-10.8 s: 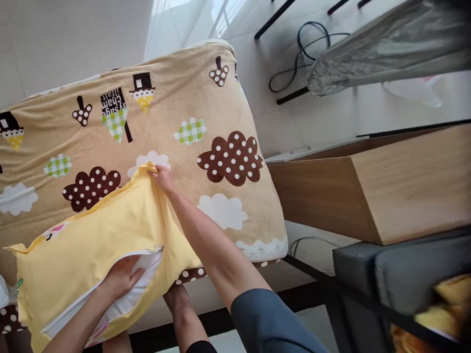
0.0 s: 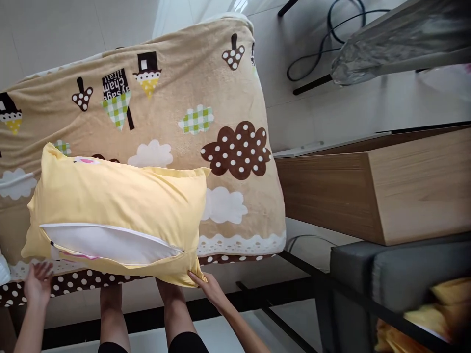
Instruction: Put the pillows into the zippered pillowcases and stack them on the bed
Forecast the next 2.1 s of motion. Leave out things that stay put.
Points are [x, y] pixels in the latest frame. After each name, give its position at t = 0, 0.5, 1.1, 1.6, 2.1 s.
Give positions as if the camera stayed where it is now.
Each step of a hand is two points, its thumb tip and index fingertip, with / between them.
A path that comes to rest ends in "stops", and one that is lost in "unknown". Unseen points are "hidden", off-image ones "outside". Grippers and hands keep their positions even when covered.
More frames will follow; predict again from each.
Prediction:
yellow zippered pillowcase: [118, 214] [116, 217] [108, 219] [102, 224] [100, 248]
white pillow: [114, 242] [113, 237] [101, 240] [82, 236] [78, 268]
left hand: [30, 255]/[38, 259] [35, 231]/[43, 224] [32, 244]/[48, 230] [47, 224]/[58, 221] [114, 257]/[125, 252]
right hand: [185, 271]/[188, 280] [183, 282]/[190, 292] [207, 219]/[199, 221] unknown

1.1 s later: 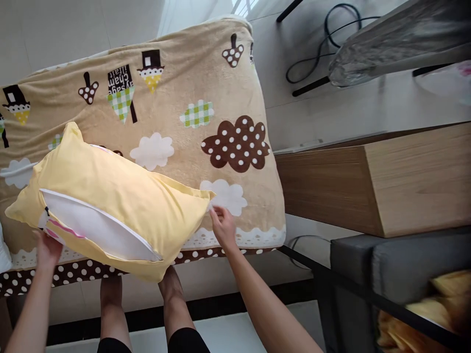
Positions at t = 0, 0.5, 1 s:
yellow zippered pillowcase: [110, 206] [105, 211] [103, 229]
white pillow: [103, 226] [85, 221] [82, 246]
left hand: [37, 225]/[52, 215] [52, 206]/[62, 206] [117, 236]/[127, 232]

